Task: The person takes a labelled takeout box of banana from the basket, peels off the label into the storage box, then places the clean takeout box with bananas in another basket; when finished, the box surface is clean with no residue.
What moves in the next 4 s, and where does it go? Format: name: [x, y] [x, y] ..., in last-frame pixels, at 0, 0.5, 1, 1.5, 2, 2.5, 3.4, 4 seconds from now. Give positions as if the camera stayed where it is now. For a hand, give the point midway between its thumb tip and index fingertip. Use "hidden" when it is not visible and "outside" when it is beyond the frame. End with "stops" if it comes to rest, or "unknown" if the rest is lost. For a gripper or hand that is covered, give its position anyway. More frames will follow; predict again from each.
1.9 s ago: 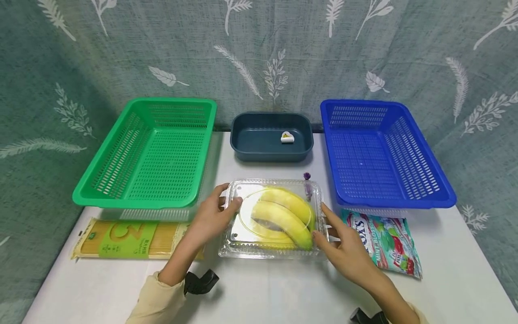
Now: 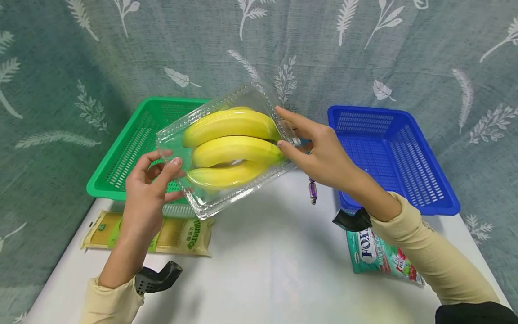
clear plastic takeout box of bananas: [227, 150] [189, 136] [168, 128] [161, 130] [155, 130] [162, 133] [174, 142] [174, 142]
left hand: [171, 158] [130, 149] [115, 145] [110, 148] [111, 148] [126, 145] [130, 152] [130, 149]
right hand: [270, 128] [231, 109] [206, 98] [193, 99] [190, 99] [206, 104] [223, 116] [247, 132]

